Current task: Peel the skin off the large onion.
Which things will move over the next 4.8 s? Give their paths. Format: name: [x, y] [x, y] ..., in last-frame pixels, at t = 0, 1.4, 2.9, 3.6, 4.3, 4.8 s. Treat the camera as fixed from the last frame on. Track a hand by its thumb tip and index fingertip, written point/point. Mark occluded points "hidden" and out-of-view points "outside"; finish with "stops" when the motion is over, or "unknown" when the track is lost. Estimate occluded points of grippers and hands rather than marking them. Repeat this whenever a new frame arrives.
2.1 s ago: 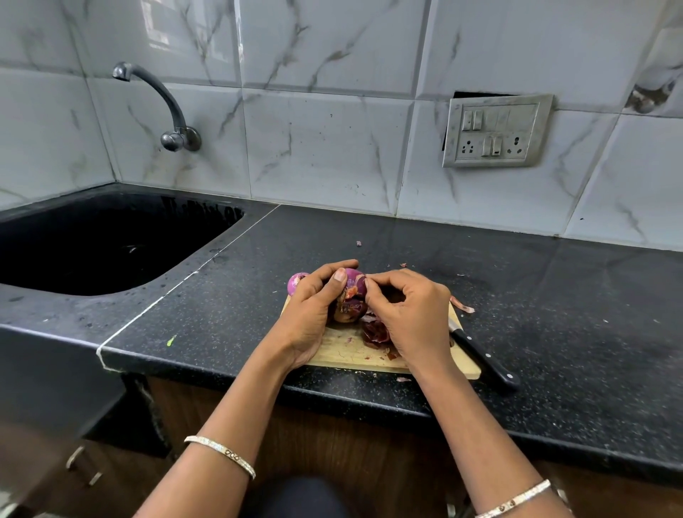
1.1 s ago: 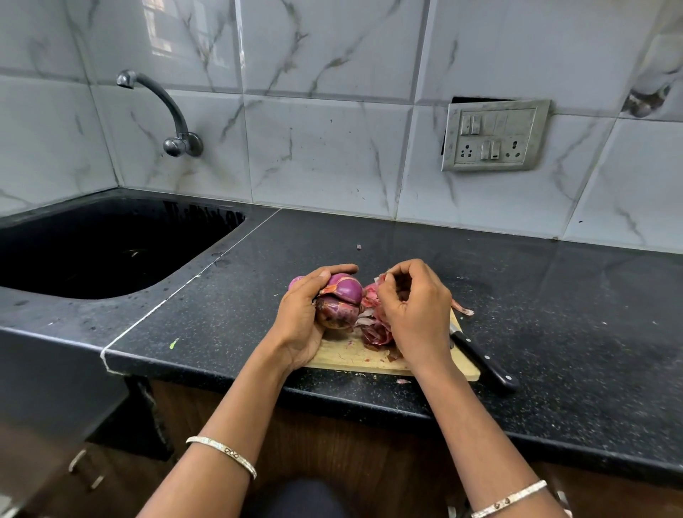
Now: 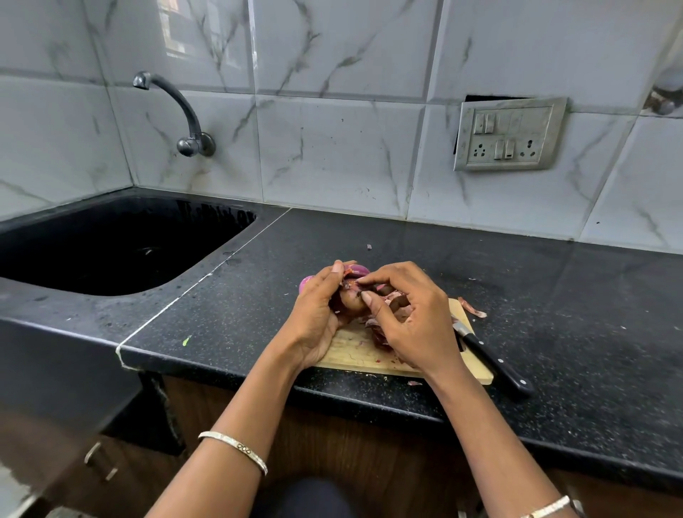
left hand: [341, 264]/[364, 273] [359, 266]/[373, 269] [345, 260]/[366, 264] [354, 276]/[358, 263] [346, 274]/[357, 265] [353, 280]/[360, 265]
right hand: [366, 294]/[365, 280] [364, 293]/[369, 289] [363, 295]/[365, 292] [365, 284]/[378, 294] [408, 281]/[412, 277] [379, 287]/[379, 280]

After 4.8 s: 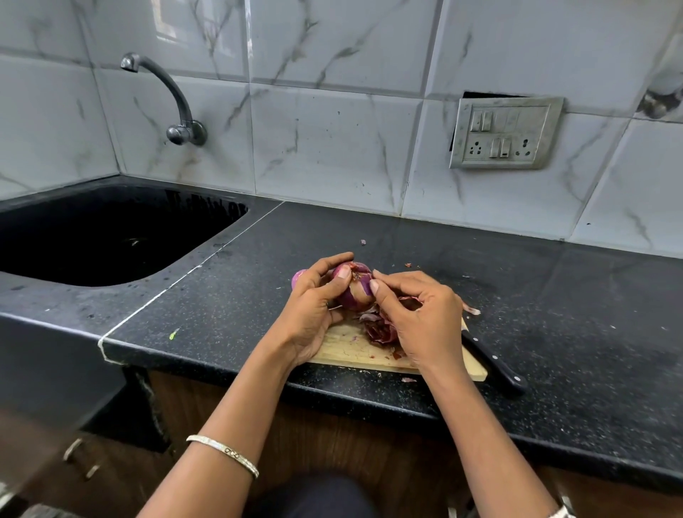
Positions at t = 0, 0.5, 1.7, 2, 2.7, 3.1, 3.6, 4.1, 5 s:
left hand: [348, 274]/[355, 260] [355, 277]/[359, 262] [334, 261]/[352, 262] [349, 268]/[358, 262] [361, 276]/[359, 265] [365, 278]/[359, 264] [356, 267]/[359, 265] [347, 260]/[355, 263] [323, 262]/[350, 258]
right hand: [375, 282]/[375, 275] [382, 287]/[378, 285] [404, 285]/[399, 266] [363, 282]/[369, 272] [373, 282]/[375, 280] [377, 290]/[375, 290] [378, 281]/[379, 275] [376, 280]/[376, 282] [408, 281]/[404, 277]

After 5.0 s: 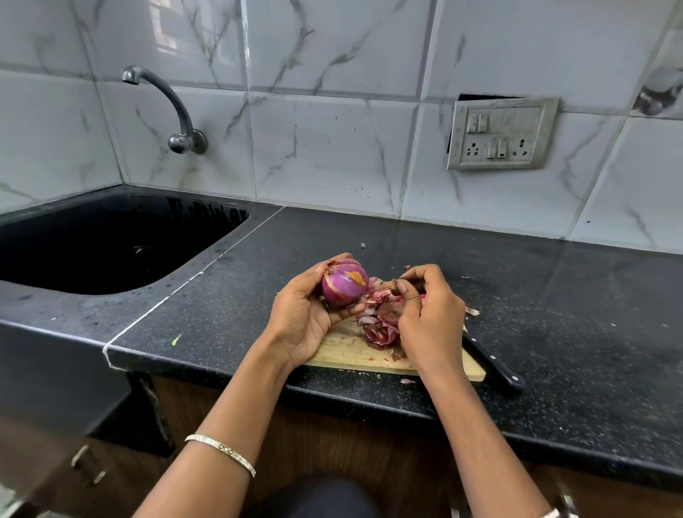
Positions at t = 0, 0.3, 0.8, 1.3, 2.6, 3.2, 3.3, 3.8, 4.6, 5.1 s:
left hand: [322, 266]/[348, 261] [345, 264]/[359, 266] [326, 261]/[358, 272] [338, 257]/[366, 285] [344, 259]/[363, 272] [352, 265]/[351, 269] [347, 260]/[351, 273] [347, 252]/[376, 291] [358, 261]/[370, 290] [356, 260]/[369, 291]
right hand: [406, 283]/[401, 279] [413, 282]/[409, 278] [401, 291]/[396, 275] [359, 294]/[368, 288] [363, 288]/[364, 279] [374, 289]/[371, 288] stops

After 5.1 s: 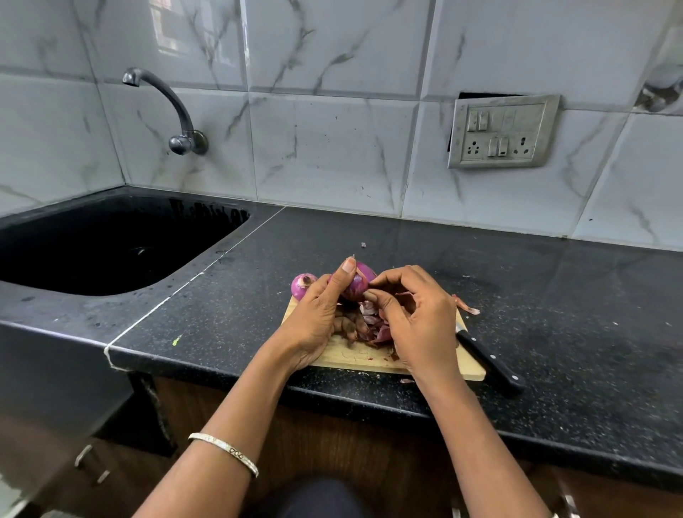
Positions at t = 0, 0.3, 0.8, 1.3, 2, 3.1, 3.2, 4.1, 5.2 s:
left hand: [355, 260]/[369, 290] [360, 260]/[371, 293] [354, 256]/[376, 298] [336, 246]/[368, 294] [331, 245]/[367, 283] [336, 254]/[373, 288] [339, 253]/[371, 287] [342, 257]/[372, 287] [334, 254]/[368, 274]
right hand: [371, 289]/[373, 284] [369, 289]/[371, 287] [374, 289]/[372, 289] [379, 285]/[377, 284] [359, 289]/[368, 272] [353, 285]/[369, 278] [357, 283]/[370, 278] [361, 289]/[365, 290] [358, 278]/[364, 268]

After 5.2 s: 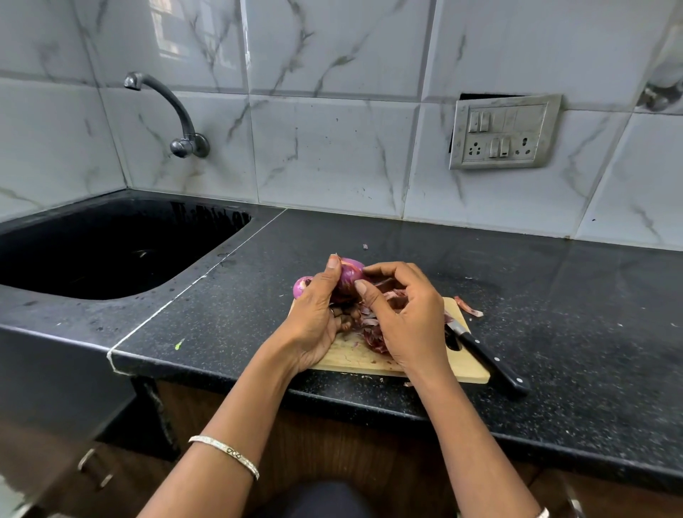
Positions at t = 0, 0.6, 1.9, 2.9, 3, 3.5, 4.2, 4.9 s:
left hand: [337, 257]/[370, 276] [350, 272]/[356, 272] [359, 266]/[369, 302] [355, 263]/[369, 291] [349, 261]/[367, 287] [364, 264]/[368, 286] [365, 276]/[364, 291] [357, 255]/[371, 293]
right hand: [361, 280]/[366, 271] [370, 286]/[367, 285] [378, 297]/[368, 294] [375, 297]/[373, 297] [371, 297]/[374, 294] [370, 293]/[372, 291] [376, 297]/[370, 292] [365, 310]/[361, 306]

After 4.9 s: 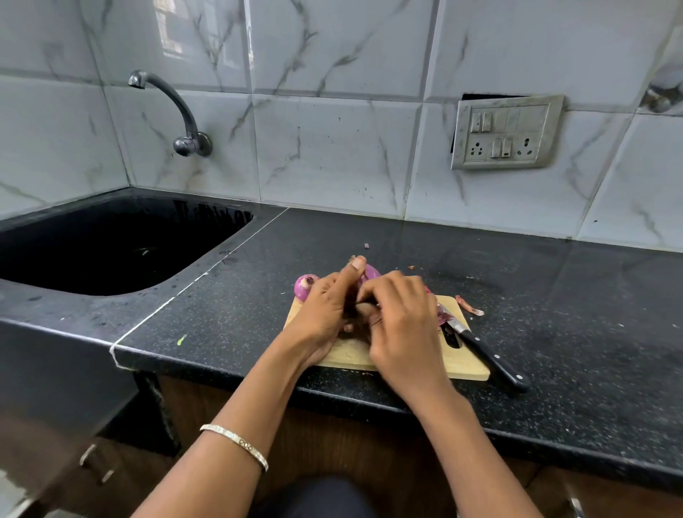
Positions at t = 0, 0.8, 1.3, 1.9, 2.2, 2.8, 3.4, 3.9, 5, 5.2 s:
left hand: [358, 253]/[372, 290] [358, 259]/[371, 275] [346, 248]/[361, 284] [356, 252]/[364, 274] [353, 256]/[364, 284] [351, 252]/[359, 279] [356, 250]/[363, 282] [345, 250]/[372, 273] [351, 247]/[366, 281] [339, 247]/[369, 282]
right hand: [367, 307]/[362, 303] [367, 282]/[368, 281] [372, 288]/[369, 286] [364, 275]/[367, 276] [365, 283]/[363, 285] [366, 278]/[367, 278] [372, 288]/[367, 287] [362, 278]/[362, 272] [353, 285]/[362, 255] [369, 288]/[366, 256]

